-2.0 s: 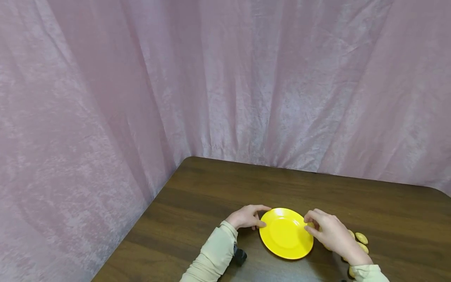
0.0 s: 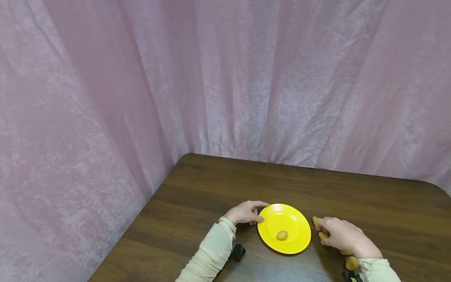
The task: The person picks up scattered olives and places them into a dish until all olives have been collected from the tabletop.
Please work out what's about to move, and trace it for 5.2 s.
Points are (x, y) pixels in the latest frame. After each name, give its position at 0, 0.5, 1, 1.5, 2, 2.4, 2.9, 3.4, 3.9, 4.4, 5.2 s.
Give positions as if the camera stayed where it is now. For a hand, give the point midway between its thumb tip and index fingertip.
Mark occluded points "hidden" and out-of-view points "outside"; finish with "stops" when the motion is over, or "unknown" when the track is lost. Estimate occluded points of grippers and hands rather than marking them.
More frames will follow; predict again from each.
yellow-green olive: (323, 237) (322, 236) (307, 229) (295, 236) (292, 237) (292, 235) stops
yellow-green olive: (316, 222) (316, 222) (316, 222) (316, 222) (316, 222) (316, 222) (316, 222) (317, 223) (317, 226) (311, 223) (299, 228)
right hand: (317, 236) (316, 236) (300, 232) (290, 235) (287, 235) (290, 234) (300, 226) (310, 224) (311, 228) (304, 226) (296, 231)

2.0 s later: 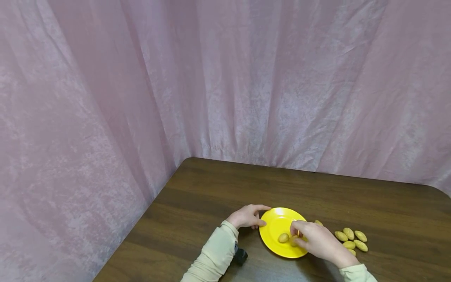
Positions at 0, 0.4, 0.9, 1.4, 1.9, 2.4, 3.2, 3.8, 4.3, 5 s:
yellow-green olive: (319, 223) (319, 223) (319, 225) (319, 226) (319, 230) (313, 226) (301, 232) (297, 229) stops
right hand: (290, 239) (292, 238) (302, 230) (312, 228) (313, 232) (307, 230) (298, 235) (320, 227) (334, 236) (331, 231)

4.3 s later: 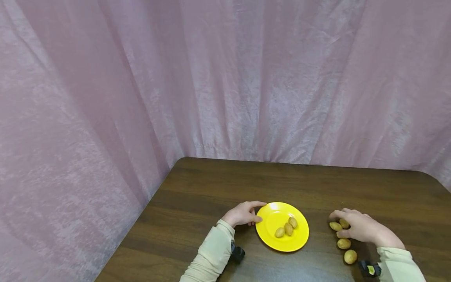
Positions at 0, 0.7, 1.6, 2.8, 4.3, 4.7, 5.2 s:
yellow-green olive: (335, 226) (333, 221) (306, 223) (297, 230) stops
right hand: (329, 227) (326, 222) (300, 224) (323, 221) (336, 221) (340, 225) (336, 224)

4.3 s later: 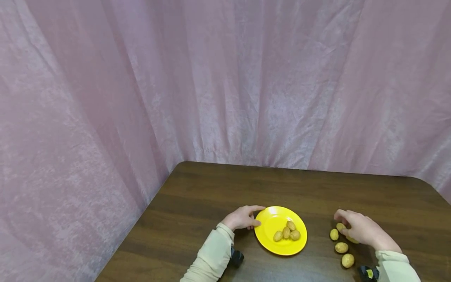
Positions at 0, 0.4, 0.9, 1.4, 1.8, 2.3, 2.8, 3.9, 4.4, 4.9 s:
yellow-green olive: (341, 228) (341, 228) (341, 228) (335, 221) (317, 215) (302, 220) (298, 224) stops
right hand: (333, 225) (337, 230) (333, 229) (327, 222) (310, 216) (297, 221) (293, 222) (333, 228) (331, 235) (329, 231)

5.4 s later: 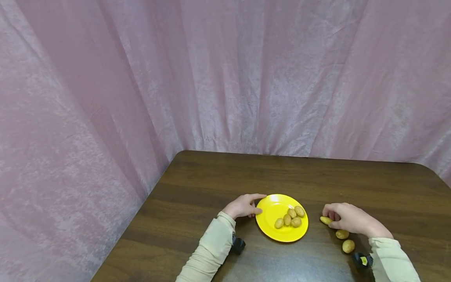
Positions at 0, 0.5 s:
yellow-green olive: (326, 220) (311, 208)
right hand: (323, 223) (308, 211)

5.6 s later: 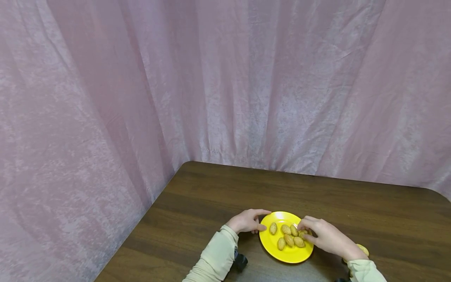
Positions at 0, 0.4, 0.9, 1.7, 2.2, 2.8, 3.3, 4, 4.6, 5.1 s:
yellow-green olive: (363, 249) (363, 249) (363, 249) (363, 249) (363, 249) hidden hidden (357, 240) (335, 231) (307, 231)
right hand: (296, 234) (295, 234) (296, 235) (319, 234) (345, 245) unknown

